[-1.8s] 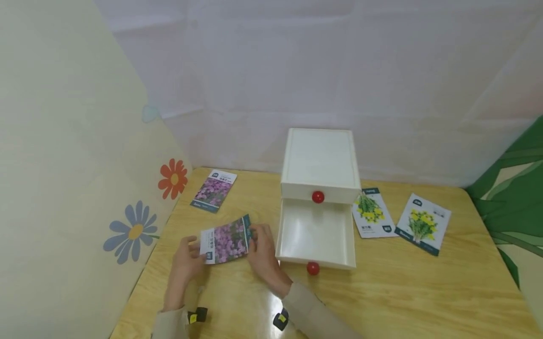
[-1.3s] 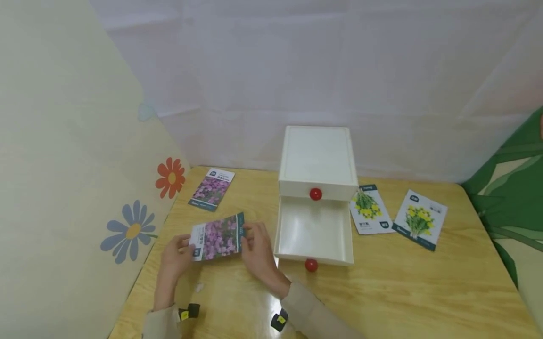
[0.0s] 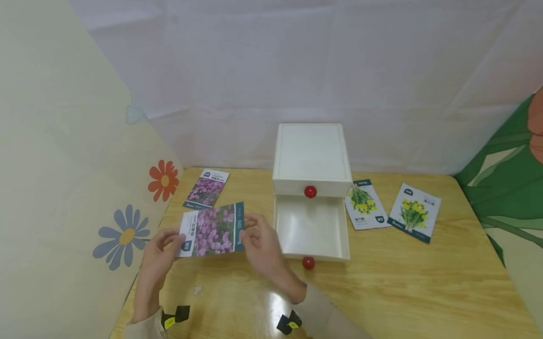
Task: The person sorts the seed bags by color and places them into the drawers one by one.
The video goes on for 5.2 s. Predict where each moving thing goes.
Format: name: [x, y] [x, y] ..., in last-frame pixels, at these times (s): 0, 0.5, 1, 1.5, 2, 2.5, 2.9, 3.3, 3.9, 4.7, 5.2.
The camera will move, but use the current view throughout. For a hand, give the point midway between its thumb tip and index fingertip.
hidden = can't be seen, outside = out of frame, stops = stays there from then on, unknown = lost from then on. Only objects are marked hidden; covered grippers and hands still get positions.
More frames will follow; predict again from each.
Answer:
purple flower seed packet: [212, 231] [221, 229] [243, 227] [262, 228] [281, 225] [295, 222] [303, 221] [306, 223] [309, 221] [308, 216] [308, 213]
left hand: [181, 235] [191, 235] [213, 232] [230, 231] [248, 230] [261, 226] [270, 224] [273, 226] [278, 224] stops
right hand: [242, 226] [255, 223] [281, 225] [304, 227] [323, 224] [336, 221] [344, 222] stops

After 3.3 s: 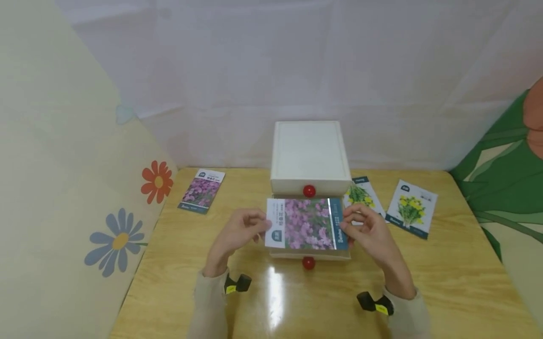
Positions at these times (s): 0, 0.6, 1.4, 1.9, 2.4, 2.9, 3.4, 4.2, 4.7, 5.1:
purple flower seed packet: [306, 224] [309, 221] [308, 217] [308, 213] [308, 210] [307, 209] [307, 209] [307, 208] [307, 213] [307, 213]
left hand: [272, 227] [277, 225] [278, 222] [278, 224] [277, 223] [277, 221] [278, 217] [277, 216] [271, 214] [243, 209]
right hand: [346, 223] [346, 223] [344, 222] [345, 219] [345, 217] [343, 215] [343, 212] [343, 211] [343, 213] [317, 236]

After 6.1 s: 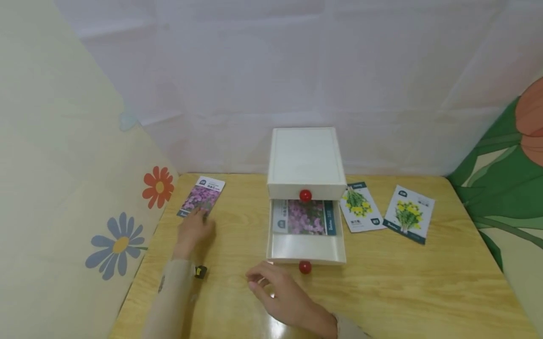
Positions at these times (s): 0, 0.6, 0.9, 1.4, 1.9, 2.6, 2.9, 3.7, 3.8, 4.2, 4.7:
purple flower seed packet: [202, 197] [201, 203] [201, 207] [204, 214] [209, 224] [211, 236] [214, 241] [214, 243] [214, 244] [210, 246] [204, 246]
left hand: [209, 215] [206, 225] [205, 231] [205, 240] [206, 250] [205, 262] [204, 258] [187, 251] [185, 252] [180, 256] [175, 253]
right hand: [249, 284] [241, 277] [239, 274] [235, 269] [235, 255] [231, 243] [234, 241] [237, 240] [238, 240] [237, 239] [231, 239]

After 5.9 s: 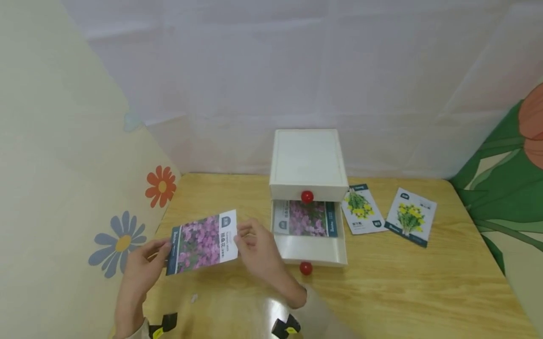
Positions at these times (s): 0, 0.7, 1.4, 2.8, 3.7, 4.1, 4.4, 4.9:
purple flower seed packet: [203, 242] [230, 240] [255, 241] [293, 239] [306, 235] stops
left hand: [170, 244] [195, 242] [219, 242] [257, 241] [272, 242] [275, 245] stops
right hand: [236, 236] [266, 236] [295, 241] [333, 243] [345, 244] stops

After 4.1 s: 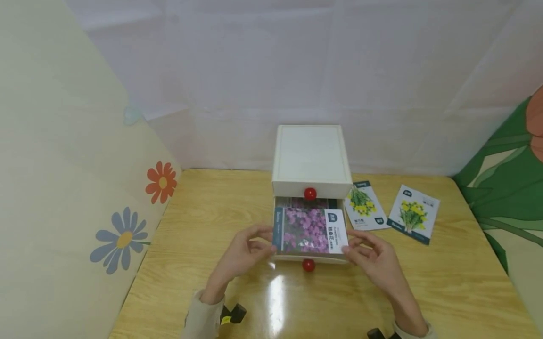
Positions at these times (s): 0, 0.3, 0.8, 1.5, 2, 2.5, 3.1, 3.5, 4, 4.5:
left hand: [277, 242] [277, 243] [278, 243] [276, 244] [274, 239] [274, 219] [272, 188] [277, 176] stops
right hand: [349, 242] [349, 244] [348, 241] [348, 246] [343, 252] [327, 268] [308, 272] [307, 272] [308, 270] [309, 266]

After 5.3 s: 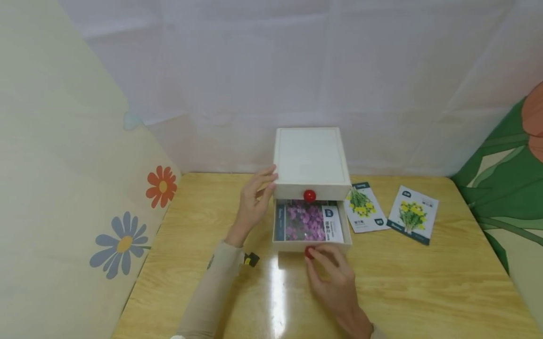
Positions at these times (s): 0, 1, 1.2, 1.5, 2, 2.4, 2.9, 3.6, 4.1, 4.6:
white drawer with red knob: [311, 245] [310, 233] [310, 230] [310, 227] [309, 222] [309, 218] [309, 214] [309, 209] stops
right hand: [310, 258] [310, 245] [310, 242] [310, 239] [309, 233] [309, 230] [308, 226] [307, 218] [308, 214] [307, 212]

